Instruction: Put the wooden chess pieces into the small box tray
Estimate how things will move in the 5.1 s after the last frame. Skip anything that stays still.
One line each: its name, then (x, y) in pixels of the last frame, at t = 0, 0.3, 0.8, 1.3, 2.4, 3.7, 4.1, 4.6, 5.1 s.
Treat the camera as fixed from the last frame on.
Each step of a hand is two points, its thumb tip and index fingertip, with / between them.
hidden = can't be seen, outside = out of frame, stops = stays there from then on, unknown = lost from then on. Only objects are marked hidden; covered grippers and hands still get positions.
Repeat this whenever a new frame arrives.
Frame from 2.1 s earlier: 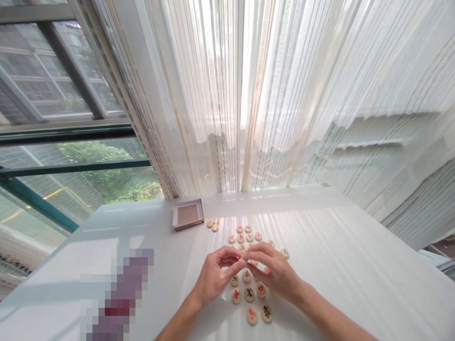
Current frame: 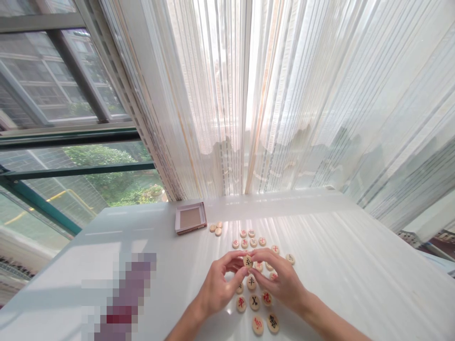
left hand: (247, 268)/(249, 256) (246, 266)/(246, 255) (247, 267)/(248, 256) (247, 269)/(248, 257) (249, 273)/(248, 260) (248, 272)/(248, 262) (251, 276)/(251, 266) (247, 269)/(245, 263) (245, 265)/(246, 262)
right hand: (254, 268)/(250, 260) (254, 268)/(246, 255) (253, 267)/(246, 255) (254, 263)/(246, 257) (254, 270)/(249, 261) (253, 269)/(247, 263) (252, 265)/(251, 270) (251, 273)/(246, 266) (250, 271)/(245, 264)

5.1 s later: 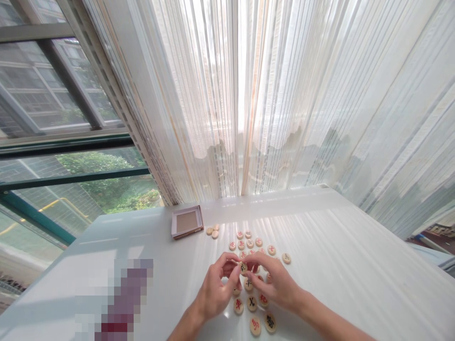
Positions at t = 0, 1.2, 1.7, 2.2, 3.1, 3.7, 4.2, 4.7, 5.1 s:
round wooden chess piece with black character: (244, 268) (243, 268) (238, 264) (242, 268) (245, 267) (244, 264) (245, 271) (244, 266) (233, 261)
left hand: (242, 267)/(243, 264) (245, 273)/(243, 265) (240, 262)/(246, 258) (243, 266)/(242, 264) (243, 270)/(244, 261) (243, 271)/(243, 262) (247, 280)/(249, 268) (244, 275)/(244, 261) (236, 260)/(233, 259)

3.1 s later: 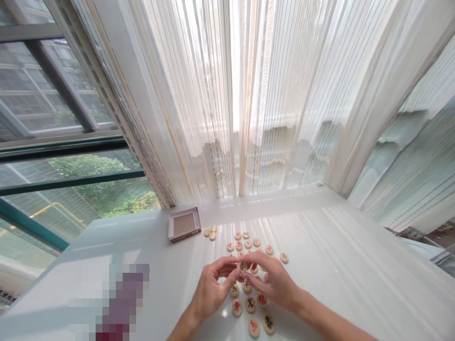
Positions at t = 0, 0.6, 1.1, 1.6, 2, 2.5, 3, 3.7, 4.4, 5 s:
round wooden chess piece with black character: (242, 267) (242, 265) (243, 271) (241, 266) (231, 262) (217, 255) hidden hidden hidden hidden
left hand: (241, 271)/(242, 261) (240, 272)/(240, 262) (245, 280)/(247, 269) (242, 275)/(242, 261) (233, 260)/(231, 260) (222, 252)/(220, 250) (232, 266)/(229, 263) (230, 259)/(232, 259) (227, 250)/(231, 247) (227, 254)/(231, 251)
right hand: (245, 274)/(239, 262) (247, 270)/(241, 262) (245, 270)/(246, 272) (245, 271)/(241, 264) (249, 266)/(242, 259) (274, 228)/(270, 225) (280, 220)/(276, 220) (279, 220)/(276, 220) (268, 233)/(263, 231) (263, 243)/(256, 242)

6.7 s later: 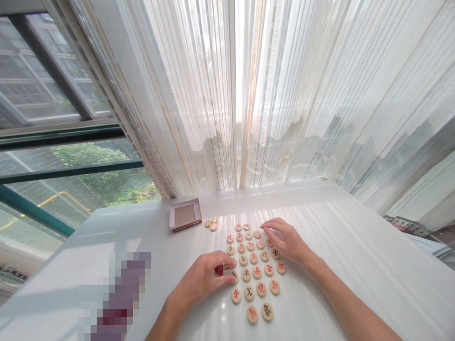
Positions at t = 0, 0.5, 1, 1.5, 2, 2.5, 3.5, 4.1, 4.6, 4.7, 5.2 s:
left hand: (236, 280)/(237, 272) (239, 293)/(239, 274) (236, 280)/(238, 268) (216, 240)/(218, 235) stops
right hand: (267, 229)/(261, 230) (267, 228)/(262, 229) (267, 227)/(262, 228) (253, 280)/(260, 275) (258, 312)/(276, 318) (257, 308)/(277, 316) (257, 288)/(278, 290) (262, 269)/(283, 277) (270, 276)/(290, 274) (276, 273)/(295, 270) (277, 278)/(294, 272)

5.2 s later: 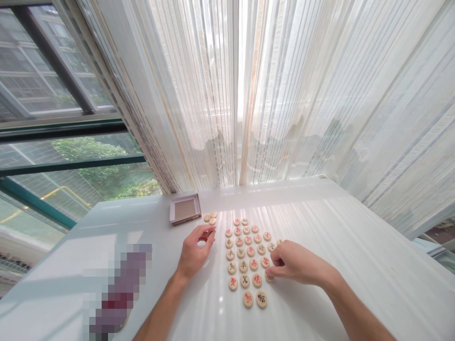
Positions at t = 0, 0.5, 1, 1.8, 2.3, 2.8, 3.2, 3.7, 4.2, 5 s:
round wooden chess piece with black character: hidden hidden hidden (219, 231) (220, 234) (219, 238) (217, 250) (218, 253) stops
left hand: (214, 233)/(216, 229) (213, 233)/(216, 229) (215, 232)/(214, 227) (219, 234)/(220, 226) (221, 238)/(221, 230) (218, 241)/(220, 237) (217, 254)/(219, 252) (217, 257)/(222, 249) (217, 258)/(222, 251) (213, 236)/(216, 224)
right hand: (273, 271)/(289, 264) (267, 295)/(283, 288) (262, 252)/(283, 259) (272, 269)/(281, 258) (266, 250)/(281, 250) (273, 217)/(278, 227) (283, 208)/(285, 218) (280, 210)/(282, 220) (280, 240)/(281, 242) (274, 223)/(278, 232)

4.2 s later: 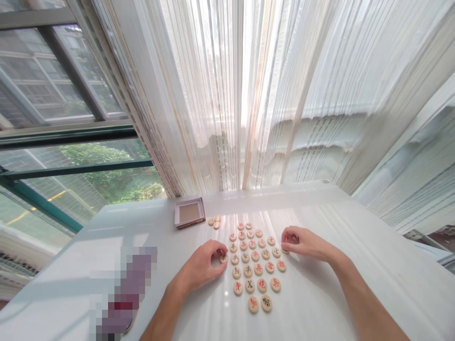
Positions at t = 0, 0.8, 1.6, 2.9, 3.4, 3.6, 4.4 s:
round wooden chess piece with black character: (216, 225) (216, 226) (213, 236) (213, 228) (222, 237) (236, 250) (243, 260)
left hand: (222, 263)/(227, 255) (217, 240)/(221, 228) (216, 240)/(219, 236) (214, 231)/(213, 227) (225, 238)/(222, 233) (239, 254)/(237, 244) (244, 263)/(245, 257)
right hand: (284, 245)/(286, 247) (279, 228)/(282, 237) (275, 227)/(273, 230) (256, 252)/(249, 241) (292, 227)/(282, 222) (259, 252)/(253, 240) (248, 267)/(245, 260)

